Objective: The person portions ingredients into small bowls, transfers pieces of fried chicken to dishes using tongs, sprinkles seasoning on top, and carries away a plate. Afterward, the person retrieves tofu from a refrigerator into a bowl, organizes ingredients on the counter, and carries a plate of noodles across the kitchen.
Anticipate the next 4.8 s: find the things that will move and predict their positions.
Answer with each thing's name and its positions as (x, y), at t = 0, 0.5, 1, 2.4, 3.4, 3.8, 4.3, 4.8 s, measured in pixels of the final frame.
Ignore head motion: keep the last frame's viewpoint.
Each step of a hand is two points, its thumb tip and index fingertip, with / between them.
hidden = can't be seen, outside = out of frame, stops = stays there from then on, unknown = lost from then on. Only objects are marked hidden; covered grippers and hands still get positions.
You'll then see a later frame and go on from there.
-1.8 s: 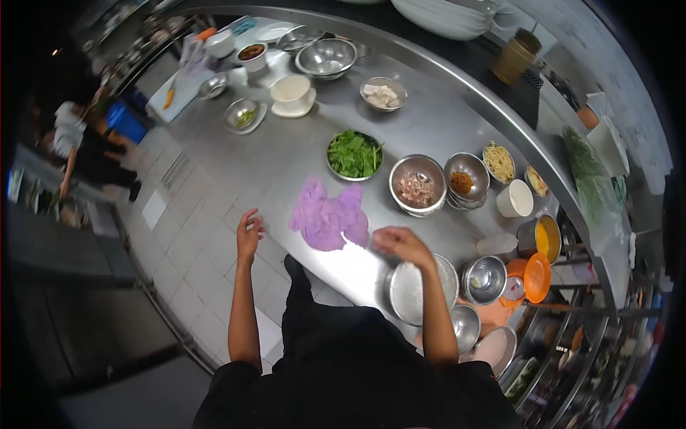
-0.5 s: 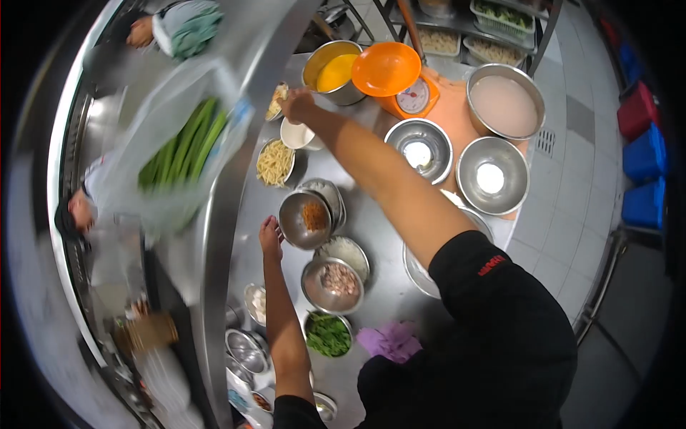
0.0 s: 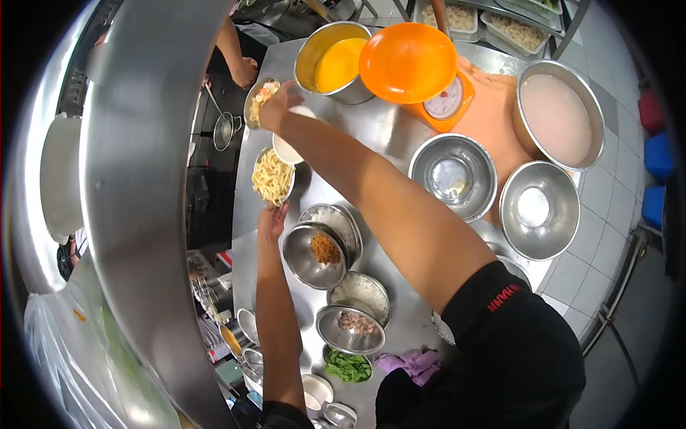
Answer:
steel bowl of leafy greens: (348, 364) (348, 364) (348, 364) (362, 395) outside outside outside outside
stacked steel bowls with chopped raw meat: (352, 325) (352, 325) (352, 325) (352, 325) (355, 382) (362, 379) stops
stacked steel bowls with orange-brown bits: (317, 253) (317, 253) (317, 253) (317, 253) (317, 253) (305, 257) (320, 290) (322, 363)
small bowl of yellow noodles: (272, 176) hidden hidden hidden (263, 165) stops
left hand: (271, 198)/(278, 195) (262, 259)/(269, 250) (310, 355)/(303, 341) (351, 401)/(343, 396) outside outside outside (277, 395)/(291, 368)
right hand: (286, 116)/(292, 101) (270, 137)/(274, 113) (342, 198)/(347, 167) (284, 239)/(300, 212) (327, 398)/(334, 374) (309, 285)/(322, 265) (327, 309)/(333, 300) (323, 358)/(320, 346)

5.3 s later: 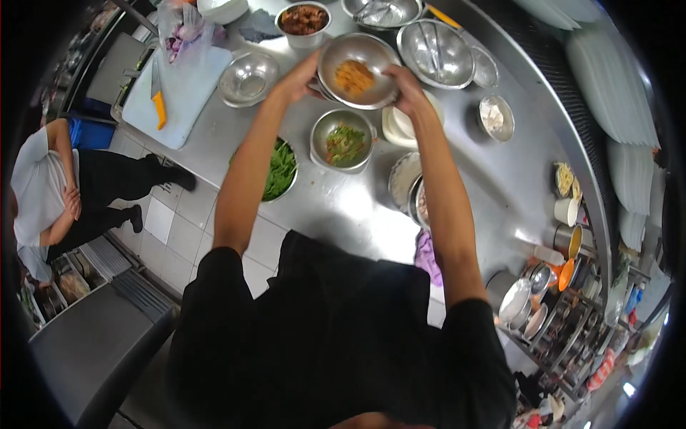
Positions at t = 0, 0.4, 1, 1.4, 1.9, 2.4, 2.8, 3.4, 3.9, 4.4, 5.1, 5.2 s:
steel bowl of leafy greens: (274, 169) (274, 169) (274, 169) (274, 169) (274, 169) (274, 169) (277, 141) (315, 83) stops
stacked steel bowls with chopped raw meat: (418, 195) (418, 195) (423, 195) (341, 117) (329, 94) (332, 104) (358, 141) (332, 147) (328, 161) stops
stacked steel bowls with orange-brown bits: (358, 72) (324, 37) stops
steel bowl of chopped vegetables on a plastic tub: (343, 140) (343, 140) (331, 129) (235, 113) (358, 209) (393, 197) stops
empty steel bowl: (249, 79) (249, 79) (249, 79) (249, 79) (249, 79) (249, 79) (249, 79) (249, 79) (243, 81) (312, 103) (521, 348) (523, 347)
left hand: (330, 39)/(337, 52) (276, 38)/(283, 53) (313, 115)/(320, 108) (208, 114)/(213, 98) (332, 207)/(336, 194) (332, 209)/(333, 197) (258, 145)/(268, 140) (288, 80)/(303, 80) (237, 101)/(236, 96) (279, 118)/(280, 94) (447, 284)/(450, 268) (447, 283)/(451, 268)
right hand: (385, 70)/(384, 70) (352, 35)/(360, 39) (448, 193)/(424, 190) (358, 118)/(349, 121) (353, 108)/(350, 111) (347, 115)/(347, 113) (381, 145)/(378, 147) (353, 154)/(365, 137) (358, 173)/(377, 157) (442, 233)/(444, 208) (513, 351)/(513, 344) (515, 353)/(515, 346)

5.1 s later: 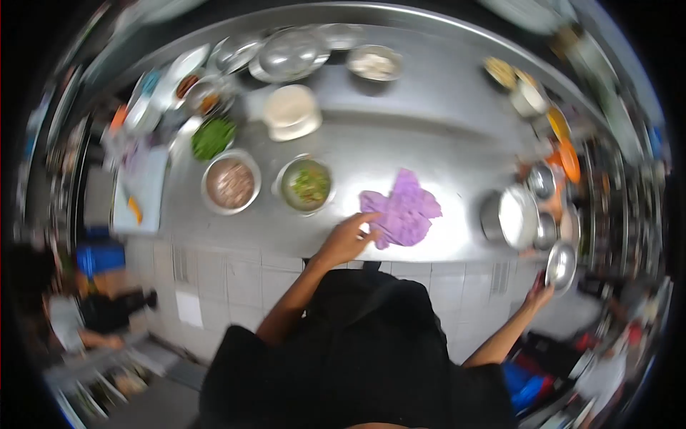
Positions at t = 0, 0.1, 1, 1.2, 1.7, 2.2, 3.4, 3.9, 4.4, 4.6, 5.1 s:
empty steel bowl: (561, 267) (565, 264) (545, 234) stops
left hand: (379, 230)/(379, 213) (384, 230)/(383, 213) (394, 224)/(391, 206) (391, 214)/(392, 197) (399, 233)/(394, 212) (408, 224)/(397, 203) (410, 225)/(403, 213) (408, 222)/(400, 209) (413, 226)/(404, 214) (410, 223)/(402, 210) (320, 337)/(308, 339)
right hand: (553, 275)/(550, 267) (559, 277)/(556, 269) (392, 236)/(399, 211) (398, 229)/(400, 210) (639, 187)/(634, 176) unknown

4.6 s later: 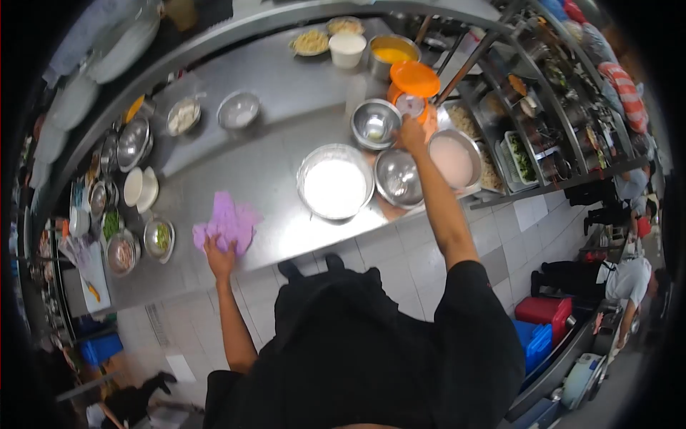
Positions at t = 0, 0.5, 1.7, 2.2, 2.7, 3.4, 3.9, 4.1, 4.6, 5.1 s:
small steel mixing bowl: (376, 123) (381, 117) outside outside outside stops
left hand: (229, 238)/(217, 230) (208, 354)/(199, 357) outside outside outside outside outside stops
right hand: (394, 127)/(405, 119) (402, 112)/(410, 108) outside outside outside outside outside outside outside outside

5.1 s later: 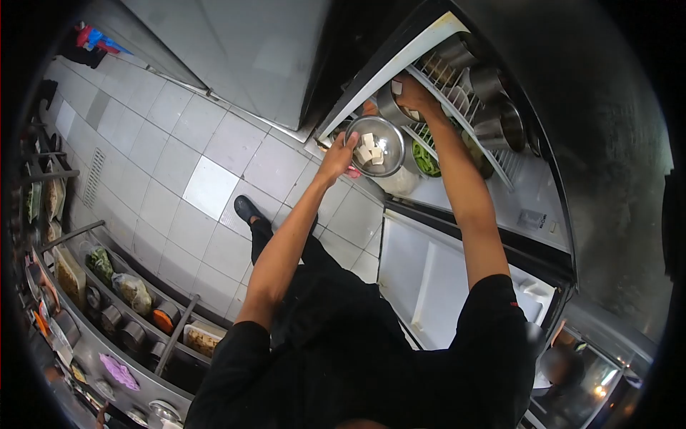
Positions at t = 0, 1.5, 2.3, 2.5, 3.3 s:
small steel mixing bowl: (374, 146) (295, 201) (289, 201) (275, 212) (171, 395)
white tofu pieces: (370, 150) (295, 204) (292, 204) (277, 214) (170, 399)
left hand: (357, 128)/(349, 131) (269, 196)/(273, 193) (259, 199)/(265, 198) (244, 212)/(256, 208) (173, 410)/(178, 410)
right hand: (392, 91)/(391, 73) (523, 76)/(516, 67) (534, 78)/(521, 68) (550, 80)/(527, 66) (175, 220)/(182, 218)

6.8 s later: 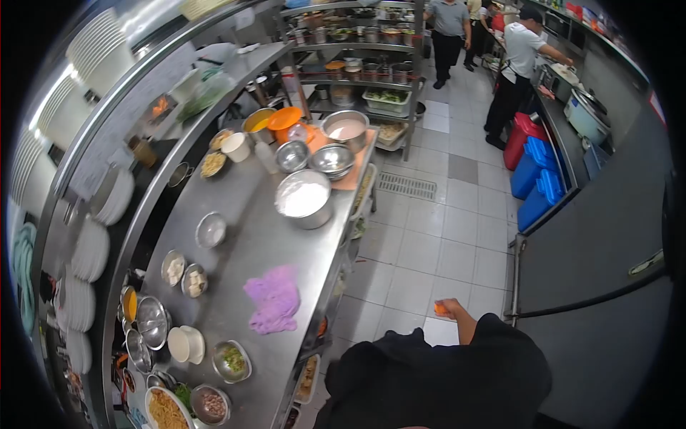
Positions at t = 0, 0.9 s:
orange carrot slices: (441, 309) (526, 272)
white plate of fried noodles: (168, 411) (470, 99)
left hand: outside/(189, 428) (444, 122)/(448, 128)
right hand: (434, 300)/(435, 302) (530, 261)/(527, 267)

